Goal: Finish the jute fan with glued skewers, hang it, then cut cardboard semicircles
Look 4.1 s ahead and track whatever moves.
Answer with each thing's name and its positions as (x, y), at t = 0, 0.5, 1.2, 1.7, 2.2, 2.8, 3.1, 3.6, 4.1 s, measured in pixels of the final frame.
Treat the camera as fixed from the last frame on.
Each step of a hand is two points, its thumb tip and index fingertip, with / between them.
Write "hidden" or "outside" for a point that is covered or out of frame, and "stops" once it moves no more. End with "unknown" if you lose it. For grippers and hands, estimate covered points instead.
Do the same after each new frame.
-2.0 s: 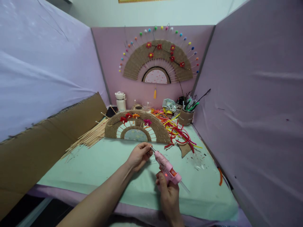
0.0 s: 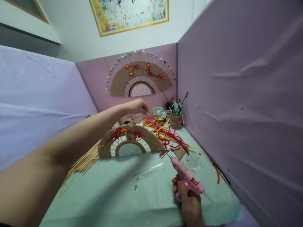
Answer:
left hand: (147, 115)/(147, 115) (146, 119)/(148, 118) (146, 120)/(147, 120) (146, 119)/(147, 119) (147, 117)/(148, 118) (145, 119)/(147, 121) stops

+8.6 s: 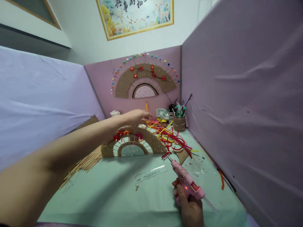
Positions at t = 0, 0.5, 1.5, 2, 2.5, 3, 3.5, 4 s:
pink hot glue gun: (187, 178) (186, 179) (186, 177) (183, 176) (184, 176) (185, 175) (139, 169) (135, 168)
left hand: (147, 122)/(152, 119) (146, 117)/(149, 118) (102, 109)/(100, 106) (84, 122)/(80, 119) (82, 103)/(88, 95) (113, 99)/(117, 92) (123, 104)/(125, 100) (118, 105)/(121, 99)
right hand: (178, 184)/(174, 185) (178, 183)/(174, 185) (174, 182)/(174, 186) (170, 182)/(172, 185) (169, 181)/(172, 184) (150, 181)/(162, 176) (99, 196)/(123, 176) (101, 187)/(115, 178)

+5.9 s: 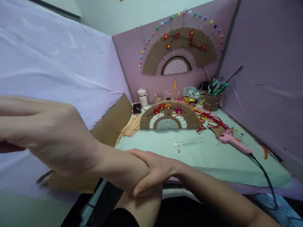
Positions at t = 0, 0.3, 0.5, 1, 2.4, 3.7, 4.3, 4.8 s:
right hand: (135, 203)/(119, 158) (124, 171)/(128, 152) (126, 160)/(130, 147) (133, 141)/(139, 133) (146, 155)/(139, 149) (147, 181)/(144, 166) (145, 178)/(141, 169) (149, 187)/(142, 175)

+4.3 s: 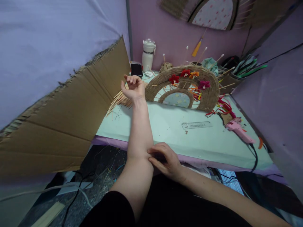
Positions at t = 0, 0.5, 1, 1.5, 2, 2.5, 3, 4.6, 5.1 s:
right hand: (151, 159)/(150, 151) (157, 170)/(155, 160) (155, 171)/(148, 162) (156, 171)/(148, 161) (158, 170)/(151, 162) (154, 161)/(154, 153) (152, 160)/(153, 151) (150, 173)/(148, 125) (160, 162)/(172, 111)

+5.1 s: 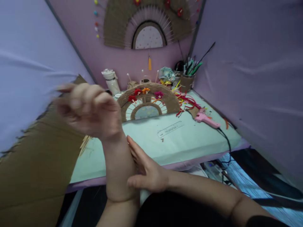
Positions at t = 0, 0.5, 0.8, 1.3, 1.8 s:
pink hot glue gun: (206, 119) (203, 117) (203, 116) (226, 107) (230, 110)
left hand: (50, 95)/(83, 82) (164, 107)/(164, 110) (164, 110)/(161, 112) (158, 109)/(157, 111) (146, 110)/(147, 114)
right hand: (121, 197)/(128, 137) (205, 120)/(207, 113) (204, 121)/(206, 116) (227, 111)/(220, 111) (225, 115)/(218, 118)

